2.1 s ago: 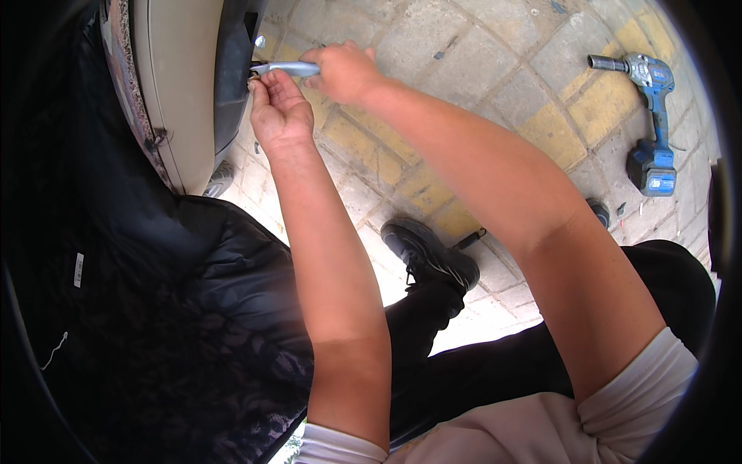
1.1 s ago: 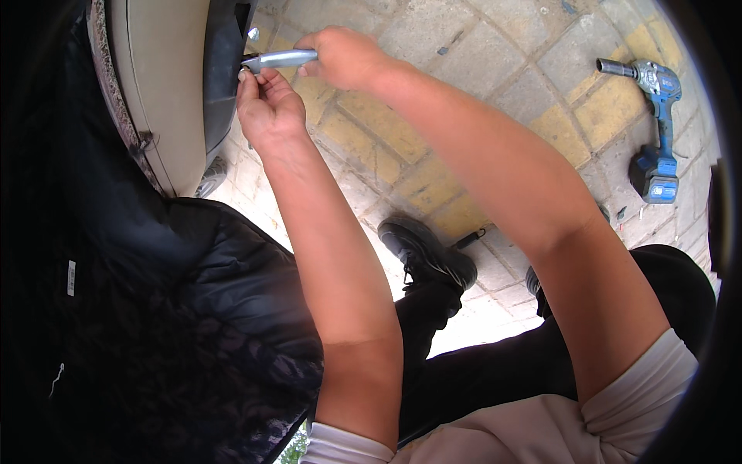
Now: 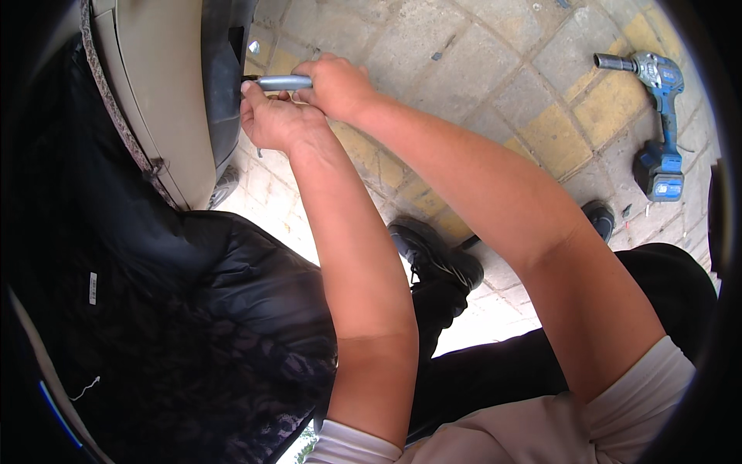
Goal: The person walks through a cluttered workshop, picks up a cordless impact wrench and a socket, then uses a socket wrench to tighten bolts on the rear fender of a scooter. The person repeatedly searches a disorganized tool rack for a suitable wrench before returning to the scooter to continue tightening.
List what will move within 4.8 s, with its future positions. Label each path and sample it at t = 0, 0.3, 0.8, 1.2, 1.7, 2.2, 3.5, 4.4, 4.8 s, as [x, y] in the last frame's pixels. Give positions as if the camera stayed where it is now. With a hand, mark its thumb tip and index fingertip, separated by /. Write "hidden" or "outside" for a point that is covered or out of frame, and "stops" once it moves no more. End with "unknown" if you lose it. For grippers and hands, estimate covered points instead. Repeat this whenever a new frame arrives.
silver kickstand with black foot: [304, 82] [305, 82] [302, 81] [333, 87] [330, 87] [328, 96] [268, 81] [334, 104] [282, 91]
left hand: [247, 84]/[254, 92] [248, 84]/[249, 92] [287, 99]/[297, 85] [270, 101]/[298, 76] [276, 102]/[292, 78] [271, 102]/[291, 75] [251, 92]/[276, 63] [247, 93]/[276, 64] [243, 103]/[274, 83]
right hand: [302, 96]/[298, 85] [299, 98]/[299, 81] [300, 94]/[308, 78] [258, 100]/[256, 84] [252, 97]/[253, 83] [251, 99]/[250, 84] [254, 88]/[247, 82] [250, 93]/[257, 87] [274, 104]/[272, 92]

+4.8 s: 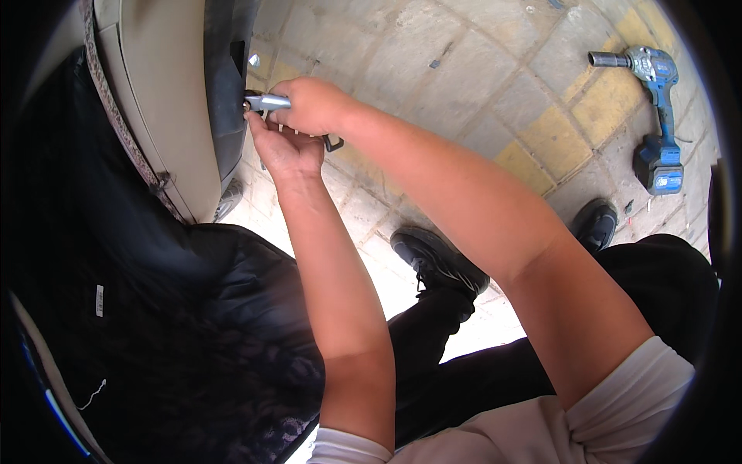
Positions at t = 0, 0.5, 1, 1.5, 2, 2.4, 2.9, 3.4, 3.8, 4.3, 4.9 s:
silver kickstand with black foot: [284, 103] [291, 99] [294, 94] [285, 108] [284, 124] [288, 122] stops
left hand: [246, 116]/[276, 96] [249, 105]/[256, 109] [260, 100]/[273, 100] [251, 111]/[258, 112] [249, 133]/[255, 133] [252, 130]/[258, 131] [249, 128]/[257, 131] [254, 130]/[257, 132] [250, 131]/[256, 131] [248, 128]/[254, 130] [250, 124]/[254, 130]
right hand: [277, 116]/[274, 105] [282, 112]/[273, 100] [291, 107]/[286, 90] [291, 120]/[274, 113] [294, 131]/[273, 121] [297, 131]/[275, 121] [298, 128]/[275, 119] [295, 130]/[274, 119] [297, 129]/[274, 121] stops

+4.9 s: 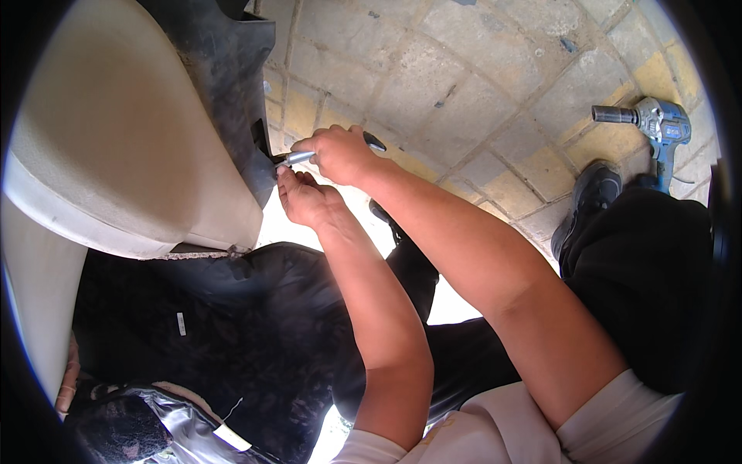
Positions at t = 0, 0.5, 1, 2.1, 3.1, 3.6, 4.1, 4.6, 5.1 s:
left hand: [279, 168]/[282, 169] [281, 167]/[284, 169] [280, 168]/[282, 168] [282, 170]/[284, 168] [278, 170]/[284, 169] [284, 168]/[283, 168] [316, 225]/[319, 217] [473, 250]/[468, 238] [412, 367]/[407, 360]
right hand: [319, 161]/[297, 157] [320, 163]/[297, 156] [320, 165]/[298, 157] [320, 166]/[297, 156] [319, 163]/[298, 156] [322, 166]/[299, 156] [366, 167]/[372, 159] [368, 121]/[373, 108] [467, 349]/[463, 327]

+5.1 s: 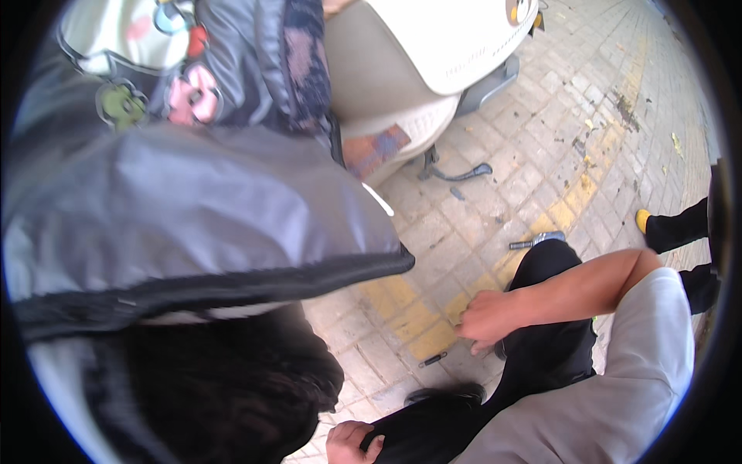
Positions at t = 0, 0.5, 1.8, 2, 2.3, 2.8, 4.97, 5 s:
left hand: [380, 439]/[371, 434] outside [148, 425]/[159, 432] [96, 352]/[101, 353] [79, 310]/[83, 310] [95, 288]/[97, 289] [98, 211]/[99, 214] [98, 211]/[99, 214]
right hand: [465, 348]/[458, 331] outside/[453, 460] [99, 270]/[107, 273] [133, 241]/[142, 243] [129, 222]/[133, 227] [100, 179]/[103, 181] [99, 226]/[100, 223] [100, 228]/[101, 224]

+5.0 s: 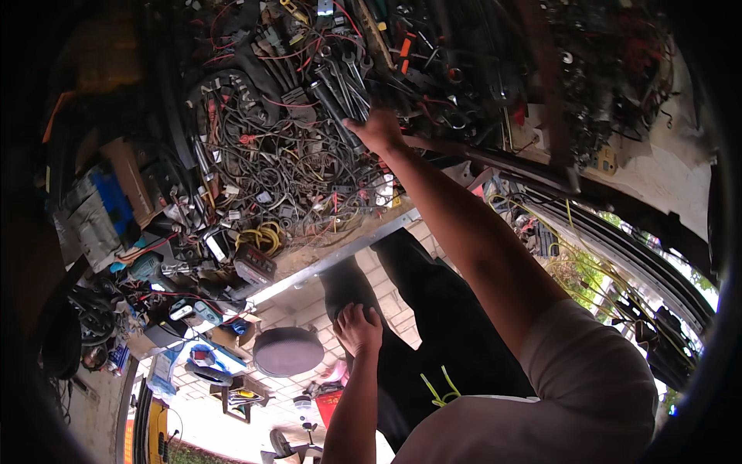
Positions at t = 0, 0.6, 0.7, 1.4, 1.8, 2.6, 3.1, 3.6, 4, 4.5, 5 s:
pair of dark metal tube sockets: [334, 113] [334, 113] [334, 113] [334, 113] [331, 100] [383, 106] [379, 117] [388, 153] [407, 202] [403, 209] [397, 183]
silver combination wrench: [345, 89] [348, 79] [364, 85] [357, 82] [347, 85] stops
steel open-end wrench: [358, 84] [363, 86] [376, 92] [370, 77] [360, 79] stops
right hand: [345, 125]/[368, 107] [347, 115]/[351, 113] [365, 118]/[367, 123] [370, 122]/[383, 106] [339, 123]/[354, 97] [373, 127]/[390, 120] [377, 137]/[389, 127] [388, 176]/[402, 174] [407, 229]/[423, 232] [403, 237]/[416, 235] [396, 212]/[409, 207]

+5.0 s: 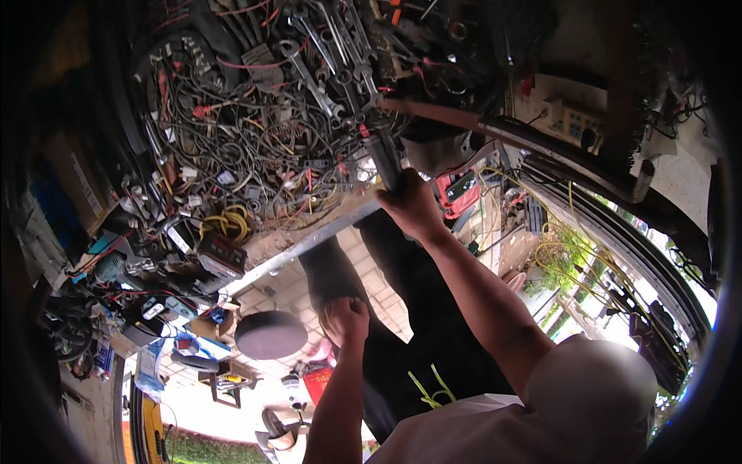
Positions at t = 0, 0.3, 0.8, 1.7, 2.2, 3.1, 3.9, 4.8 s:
pair of dark metal tube sockets: [386, 159] [325, 65] [313, 57] [313, 57] [313, 57] [313, 57] [313, 57] hidden
silver combination wrench: [320, 44] [320, 44] [320, 44] [320, 44] [286, 63] [295, 44] [350, 62] hidden
steel open-end wrench: [336, 35] [336, 35] [336, 35] [344, 26] [339, 2] [339, 2] [339, 2] hidden
left hand: [355, 301]/[352, 303] [355, 300]/[350, 303] [354, 300]/[350, 304] [354, 301]/[351, 303] [352, 301]/[349, 304] [354, 301]/[350, 304] [353, 302]/[350, 304] [390, 287]/[384, 286]
right hand: [382, 190]/[397, 183] [324, 101]/[354, 77] [312, 78]/[360, 49] [332, 71]/[334, 64] [307, 107]/[313, 67] [319, 65]/[317, 50] [330, 132]/[358, 113] [343, 44]/[326, 19]

